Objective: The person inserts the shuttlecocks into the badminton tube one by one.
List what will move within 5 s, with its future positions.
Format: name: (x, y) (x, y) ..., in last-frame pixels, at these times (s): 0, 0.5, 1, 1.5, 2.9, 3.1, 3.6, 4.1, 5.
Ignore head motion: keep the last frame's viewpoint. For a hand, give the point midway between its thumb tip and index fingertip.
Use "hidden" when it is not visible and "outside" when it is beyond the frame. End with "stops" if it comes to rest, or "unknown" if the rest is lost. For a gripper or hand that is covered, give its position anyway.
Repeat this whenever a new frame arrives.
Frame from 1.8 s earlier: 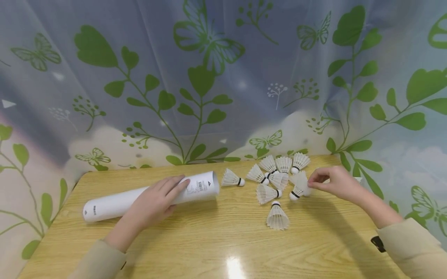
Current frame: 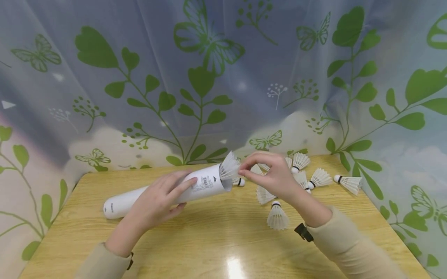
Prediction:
white feather shuttlecock: (277, 216) (277, 216) (277, 216) (277, 216) (277, 216) (277, 216) (277, 216) (284, 215) (264, 180)
right hand: (239, 171) (226, 183) (223, 185) (225, 186) (281, 205) (281, 210) (283, 212) (286, 200) (271, 168)

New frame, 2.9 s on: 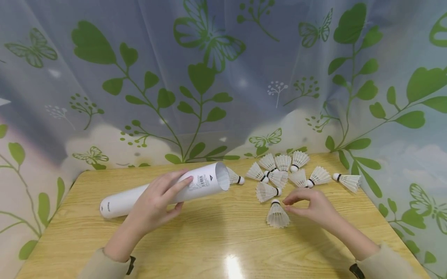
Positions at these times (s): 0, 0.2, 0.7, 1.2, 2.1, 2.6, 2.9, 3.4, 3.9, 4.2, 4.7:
white feather shuttlecock: (277, 215) (277, 215) (277, 215) (284, 214) (264, 180) (239, 178) (228, 181) (225, 185) (223, 186) hidden hidden
right hand: (281, 203) (281, 208) (283, 211) (286, 199) (271, 167) (248, 163) (235, 166) (226, 171) (221, 174) (219, 174) (225, 168)

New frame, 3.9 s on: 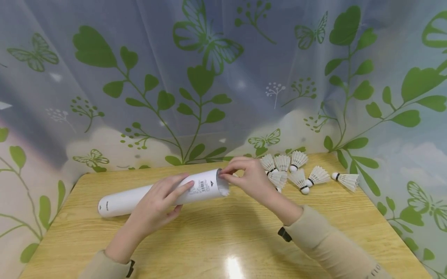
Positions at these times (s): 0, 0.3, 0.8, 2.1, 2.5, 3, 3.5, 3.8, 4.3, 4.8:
white feather shuttlecock: (233, 178) (233, 178) (233, 178) (233, 178) (233, 178) (231, 178) (232, 181) (233, 182) (240, 161) (244, 149)
right hand: (221, 174) (219, 174) (224, 169) (226, 167) (226, 169) (223, 170) (225, 173) (230, 172) (241, 155) (248, 144)

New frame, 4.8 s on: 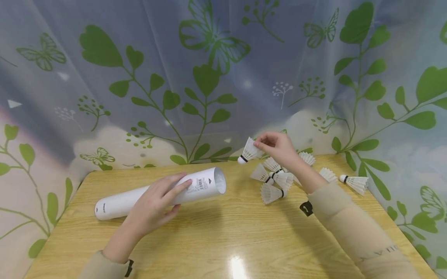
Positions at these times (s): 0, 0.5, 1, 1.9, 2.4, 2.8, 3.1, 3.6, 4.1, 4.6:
white feather shuttlecock: (249, 151) (238, 156) (226, 167) (222, 175) hidden hidden hidden hidden hidden hidden
right hand: (254, 145) (246, 151) (232, 166) (224, 186) (222, 186) (233, 180) (248, 175) (264, 179) (266, 185) (268, 187)

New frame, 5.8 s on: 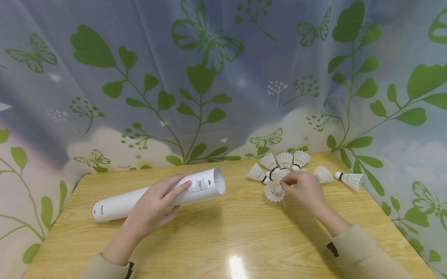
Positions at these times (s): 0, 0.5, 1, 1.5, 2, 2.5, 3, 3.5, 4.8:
white feather shuttlecock: (275, 190) (275, 186) (262, 172) (245, 173) (233, 178) (227, 182) (227, 183) hidden hidden
right hand: (279, 181) (277, 175) (270, 161) (253, 158) (239, 166) (230, 176) (225, 178) (230, 172) (249, 162)

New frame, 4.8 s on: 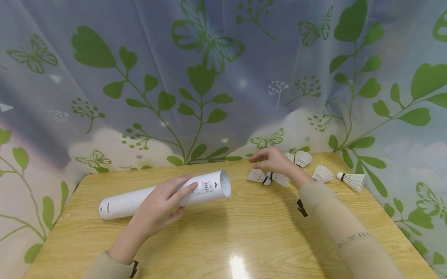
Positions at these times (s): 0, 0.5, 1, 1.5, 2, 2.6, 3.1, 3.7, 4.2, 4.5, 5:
white feather shuttlecock: (258, 176) (258, 176) (262, 178) (262, 181) (257, 171) (250, 152) (240, 158) (226, 171) (225, 173) (222, 174) hidden
right hand: (250, 162) (251, 164) (255, 168) (257, 170) (259, 162) (258, 147) (251, 154) (236, 172) (227, 183) (224, 186) (223, 186)

